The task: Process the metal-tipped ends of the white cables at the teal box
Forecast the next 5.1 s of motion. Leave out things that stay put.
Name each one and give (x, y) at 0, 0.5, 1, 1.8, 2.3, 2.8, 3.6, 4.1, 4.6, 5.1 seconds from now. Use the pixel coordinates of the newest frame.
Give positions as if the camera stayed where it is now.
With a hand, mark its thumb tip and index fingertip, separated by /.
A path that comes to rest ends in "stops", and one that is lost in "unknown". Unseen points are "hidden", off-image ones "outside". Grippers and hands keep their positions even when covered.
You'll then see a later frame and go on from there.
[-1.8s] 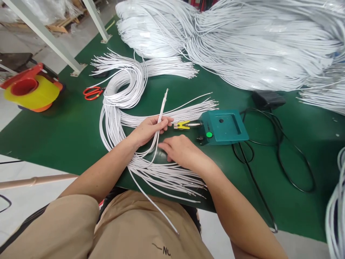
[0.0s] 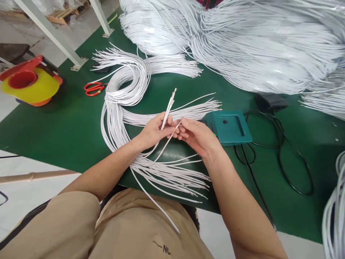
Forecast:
left hand: (180, 129)/(170, 124) (178, 129)/(180, 119) (177, 127)/(176, 119) (176, 132)/(177, 123) (174, 123)/(172, 118) (171, 119)/(171, 118) (180, 126)/(178, 120) (182, 128)/(169, 125) (182, 129)/(169, 126) (179, 127)/(179, 118)
right hand: (181, 117)/(184, 131) (179, 122)/(177, 127) (188, 124)/(186, 121) (194, 123)/(190, 120) (185, 125)/(183, 120) (161, 150)/(162, 152) (179, 120)/(178, 124) (180, 117)/(184, 128) (181, 116)/(187, 130) (181, 121)/(177, 126)

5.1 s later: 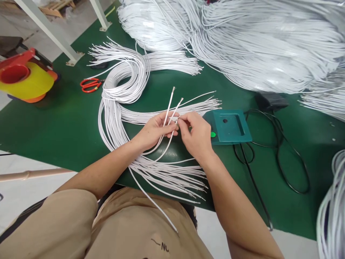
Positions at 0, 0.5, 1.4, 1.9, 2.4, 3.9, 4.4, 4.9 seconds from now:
single white cable: (165, 150) (165, 151) (164, 151) (163, 149) (176, 161) hidden hidden hidden
right hand: (181, 119)/(176, 124) (193, 126)/(190, 122) (193, 123)/(190, 122) (195, 118)/(195, 110) unknown

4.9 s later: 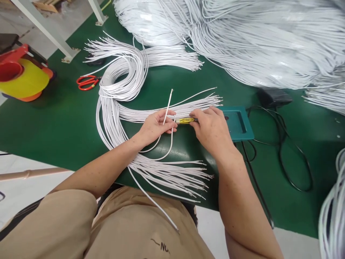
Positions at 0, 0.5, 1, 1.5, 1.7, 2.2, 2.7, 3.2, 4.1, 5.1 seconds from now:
single white cable: (156, 145) (156, 145) (156, 144) (157, 144) (157, 142) (172, 148) (169, 151) (170, 151) (170, 150) (170, 154)
left hand: (179, 124)/(176, 115) (176, 127)/(175, 118) (175, 127)/(174, 118) (174, 121)/(174, 118) (173, 117)/(175, 116) (181, 126)/(180, 116) (180, 123)/(168, 119) (179, 125)/(169, 120) (178, 124)/(178, 114) (178, 126)/(179, 115)
right hand: (195, 120)/(191, 119) (195, 120)/(191, 120) (206, 112)/(210, 100) (161, 145)/(164, 146) (164, 150)/(168, 155) (178, 114)/(181, 120) (181, 109)/(181, 119) (182, 111)/(182, 123) (180, 112)/(178, 121) (183, 120)/(181, 125)

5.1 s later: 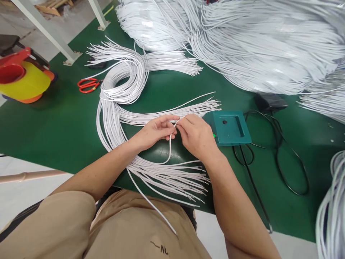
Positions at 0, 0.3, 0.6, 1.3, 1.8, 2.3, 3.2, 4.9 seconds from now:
coiled bundle of white cables: (111, 106) (111, 106) (111, 106) (111, 106) (111, 106) (114, 109) (111, 109) (131, 79)
left hand: (177, 130)/(178, 119) (176, 129)/(176, 120) (174, 130)/(174, 120) (175, 129)/(173, 117) (170, 124)/(169, 110) (122, 149)/(144, 135) (118, 151)/(123, 150) (137, 61)/(130, 59)
right hand: (182, 124)/(180, 128) (194, 124)/(190, 126) (196, 123)/(191, 125) (201, 117)/(201, 107) (158, 167)/(160, 168) (176, 145)/(176, 151) (175, 146)/(177, 150) (176, 143)/(175, 147)

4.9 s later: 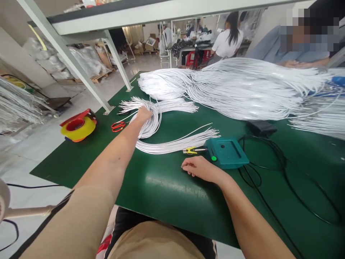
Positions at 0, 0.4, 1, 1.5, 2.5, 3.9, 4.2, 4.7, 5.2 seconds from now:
coiled bundle of white cables: (147, 121) (143, 123) (142, 123) (143, 122) (135, 136) (138, 136) stops
left hand: (151, 109)/(147, 108) (174, 144)/(177, 128) (172, 149)/(177, 143) (174, 136)/(176, 135) (189, 141)/(187, 140) (181, 150)/(175, 145) (183, 153)/(176, 148) (181, 151)/(178, 141) (180, 150)/(179, 143)
right hand: (184, 167)/(184, 172) (184, 167)/(183, 171) (184, 167)/(184, 172) (183, 167)/(182, 170) (164, 164)/(163, 156) (182, 140)/(180, 145) (181, 139)/(182, 149) (180, 142)/(180, 146) (182, 144)/(181, 150)

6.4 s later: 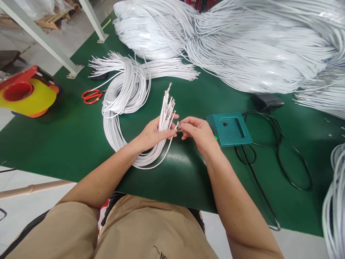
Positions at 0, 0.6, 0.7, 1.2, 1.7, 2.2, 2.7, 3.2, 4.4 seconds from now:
single white cable: (163, 159) (162, 160) (163, 161) (163, 161) (164, 160) (164, 161) (158, 177) (166, 183) (166, 183)
left hand: (177, 131)/(178, 117) (175, 131)/(176, 120) (174, 132)/(175, 120) (175, 133)/(176, 122) (177, 135)/(177, 126) (176, 134)/(175, 125) (175, 130)/(172, 121) (179, 135)/(175, 128) (182, 135)/(174, 126)
right hand: (180, 125)/(180, 126) (181, 124)/(179, 127) (179, 123)/(177, 126) (193, 130)/(190, 125) (193, 128)/(189, 128) (205, 121)/(209, 108) (163, 158)/(167, 162) (178, 125)/(182, 128) (183, 122)/(182, 131)

